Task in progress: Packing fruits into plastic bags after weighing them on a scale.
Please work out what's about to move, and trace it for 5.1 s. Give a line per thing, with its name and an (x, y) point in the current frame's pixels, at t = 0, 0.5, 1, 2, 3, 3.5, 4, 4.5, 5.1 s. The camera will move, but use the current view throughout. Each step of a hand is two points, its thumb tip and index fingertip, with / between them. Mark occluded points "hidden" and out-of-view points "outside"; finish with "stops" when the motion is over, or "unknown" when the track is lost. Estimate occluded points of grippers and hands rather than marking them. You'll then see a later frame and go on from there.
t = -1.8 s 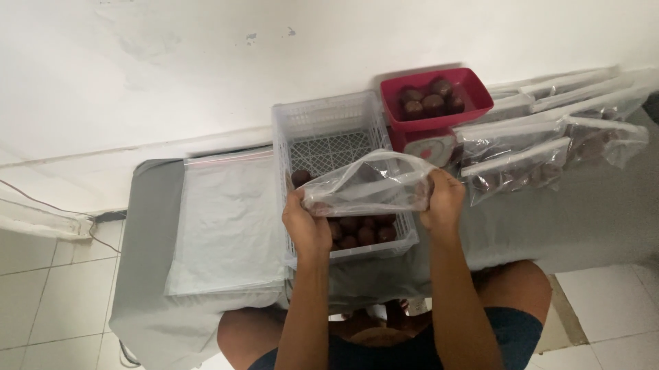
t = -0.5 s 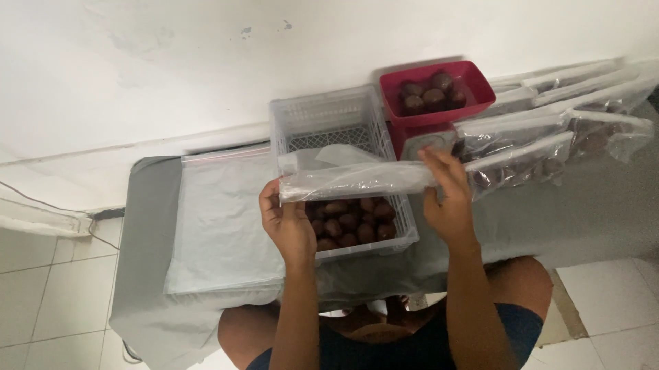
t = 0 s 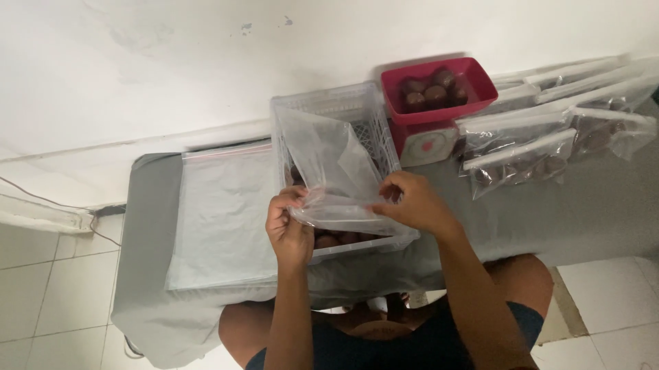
clear zip plastic bag: (338, 185) (338, 167) (323, 178) (346, 180) (375, 202) (479, 188) (471, 206) (448, 216) (458, 223)
left hand: (297, 203)/(296, 208) (252, 202)/(247, 206) (261, 202)/(253, 201) (279, 209)/(265, 189) (298, 213)/(298, 211) (481, 227)/(493, 212) (453, 225)/(449, 218) (431, 224)/(425, 213) (451, 192)/(449, 196)
right hand: (369, 209)/(382, 195) (410, 170)/(408, 168) (378, 207)/(381, 178) (415, 191)/(425, 177) (456, 188)/(457, 191) (566, 186)/(572, 205) (529, 183)/(541, 185) (467, 246)/(449, 192) (458, 195)/(458, 193)

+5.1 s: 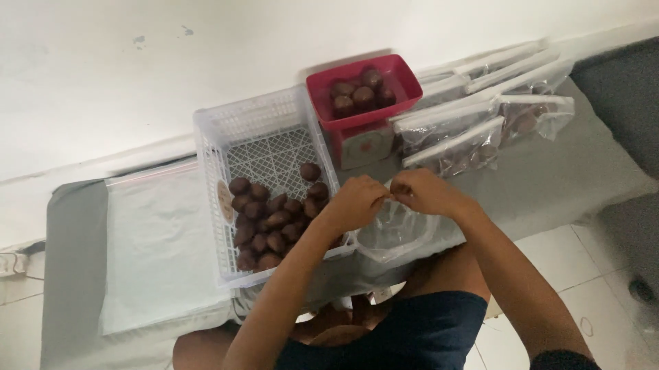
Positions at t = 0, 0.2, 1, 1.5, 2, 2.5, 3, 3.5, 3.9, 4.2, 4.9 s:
clear zip plastic bag: (396, 226) (396, 227) (394, 234) (390, 200) (386, 202) (386, 202) (386, 202) (386, 202) (386, 202) (386, 202) (397, 208)
dark brown fruit: (385, 97) (385, 97) (385, 97) (385, 97) (385, 97) (385, 97) (385, 97) (386, 96) (426, 130) (388, 189) (379, 195)
left hand: (385, 197)/(383, 201) (342, 186)/(347, 183) (331, 188)/(334, 185) (357, 212)/(356, 204) (357, 213)/(348, 209) (355, 205)/(349, 195) (354, 203)/(350, 197) (354, 203)/(350, 198) (352, 201)/(348, 196) (354, 200)/(349, 196) (359, 195)/(351, 199)
right hand: (394, 197)/(395, 195) (392, 194)/(391, 183) (391, 214)/(382, 201) (374, 163)/(375, 161) (379, 147)/(376, 143) (389, 95)/(396, 92) (388, 88)/(396, 88) (391, 85)/(396, 88) (435, 107)/(423, 101) (384, 190)/(380, 172) (363, 203)/(373, 194)

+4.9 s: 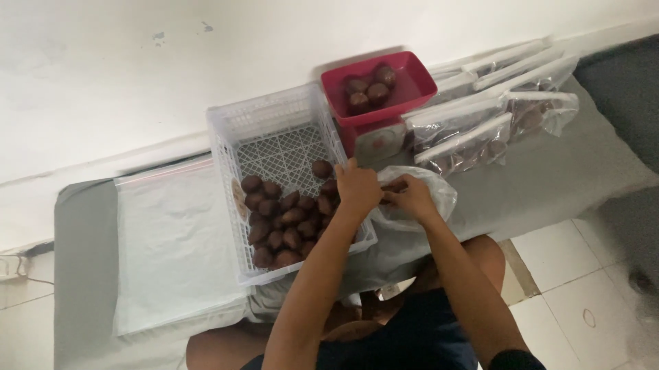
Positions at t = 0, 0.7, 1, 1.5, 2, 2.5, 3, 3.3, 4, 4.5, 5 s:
dark brown fruit: (378, 94) (378, 94) (378, 94) (382, 86) (427, 162) (394, 189) (388, 186) stops
dark brown fruit: (384, 76) (384, 76) (384, 76) (384, 76) (384, 76) (384, 76) (384, 76) (387, 70) (434, 101) (416, 186) (407, 191)
left hand: (376, 188)/(367, 193) (381, 182)/(371, 183) (377, 175)/(375, 180) stops
right hand: (380, 196)/(388, 187) (413, 144)/(411, 136) (386, 92)/(396, 82) (381, 95)/(383, 76) (411, 167)/(419, 155) (390, 199)/(387, 184) (410, 102)/(413, 90) (383, 77)/(384, 58) (432, 93)/(440, 76) (407, 188)/(415, 173) (405, 190)/(405, 185)

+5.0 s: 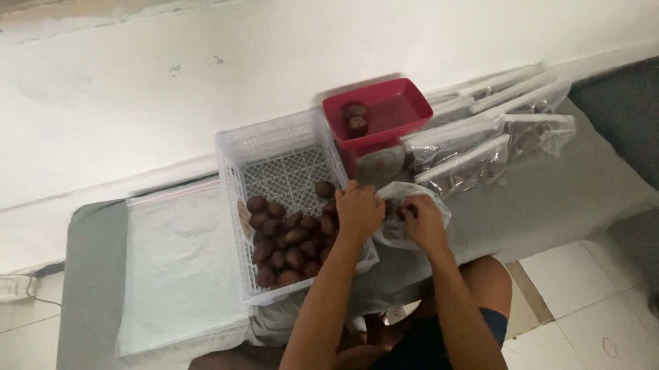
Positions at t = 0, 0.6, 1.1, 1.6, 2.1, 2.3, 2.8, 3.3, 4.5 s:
clear zip plastic bag: (410, 214) (409, 218) (407, 220) (402, 223) (410, 218) (408, 217) (416, 219) (424, 216) (410, 215)
dark brown fruit: (357, 125) (357, 125) (357, 125) (363, 116) (418, 191) (420, 219) (419, 228) stops
right hand: (404, 211)/(404, 207) (411, 170)/(409, 164) (368, 123)/(372, 116) (357, 120)/(371, 110) (427, 190)/(435, 178) (419, 227)/(427, 213) (455, 219)/(454, 220) (475, 208)/(476, 207) (349, 127)/(364, 105)

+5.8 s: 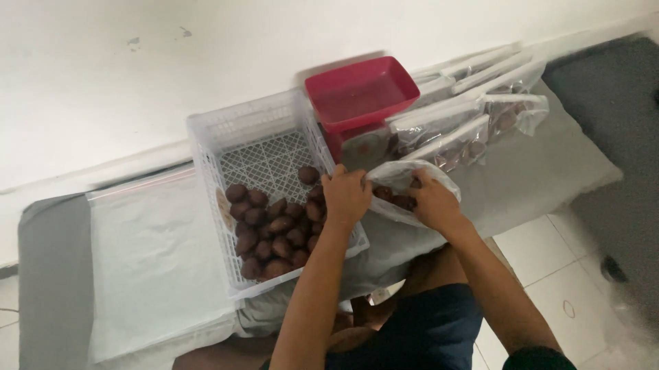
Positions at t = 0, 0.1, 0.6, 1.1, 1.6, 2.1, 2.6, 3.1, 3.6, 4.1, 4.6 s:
clear zip plastic bag: (410, 193) (408, 191) (411, 190) (413, 197) (419, 212) (418, 209) (416, 211) (414, 204) (421, 215) (422, 207) (416, 203)
left hand: (367, 183)/(364, 178) (368, 181)/(365, 176) (376, 179)/(363, 186) (365, 179)/(360, 187) (373, 199)/(371, 191) (370, 196)/(364, 198) (375, 210)/(372, 205) (350, 185)/(352, 180) (378, 197)/(372, 188) (374, 200)/(367, 186) (359, 198)/(357, 193)
right hand: (415, 209)/(407, 193) (417, 208)/(418, 197) (452, 173)/(454, 174) (459, 196)/(446, 202) (453, 210)/(462, 210) (461, 210)/(460, 211) (452, 217)/(458, 211) (472, 204)/(474, 192) (464, 211)/(468, 203) (474, 215)/(478, 217) (464, 213)/(466, 201)

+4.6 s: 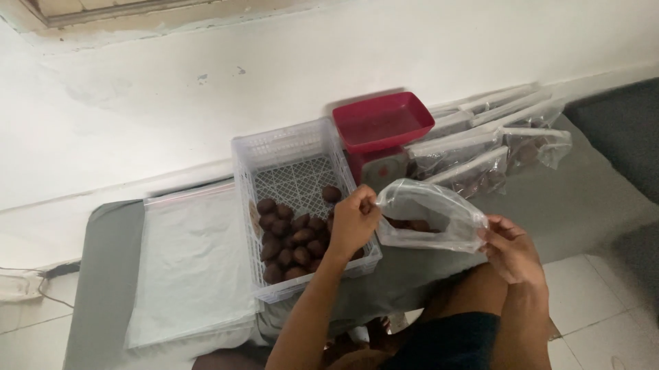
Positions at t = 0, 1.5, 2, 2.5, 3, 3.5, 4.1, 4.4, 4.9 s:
clear zip plastic bag: (429, 218) (440, 218) (449, 214) (449, 212) (439, 204) (436, 201) (446, 201) (457, 191) (456, 189)
left hand: (375, 209)/(373, 205) (362, 200)/(363, 186) (402, 197)/(403, 203) (371, 184)/(372, 184) (367, 165)/(376, 175) (358, 167)/(366, 170) (357, 176)/(355, 183) (373, 165)/(375, 169) (405, 160)/(383, 142)
right hand: (478, 232)/(479, 220) (522, 222)/(512, 216) (512, 225)/(504, 217) (553, 196)/(554, 199) (544, 174)/(543, 174) (543, 189)/(543, 184) (555, 188)/(549, 181) (577, 166)/(574, 157) (533, 166)/(550, 139)

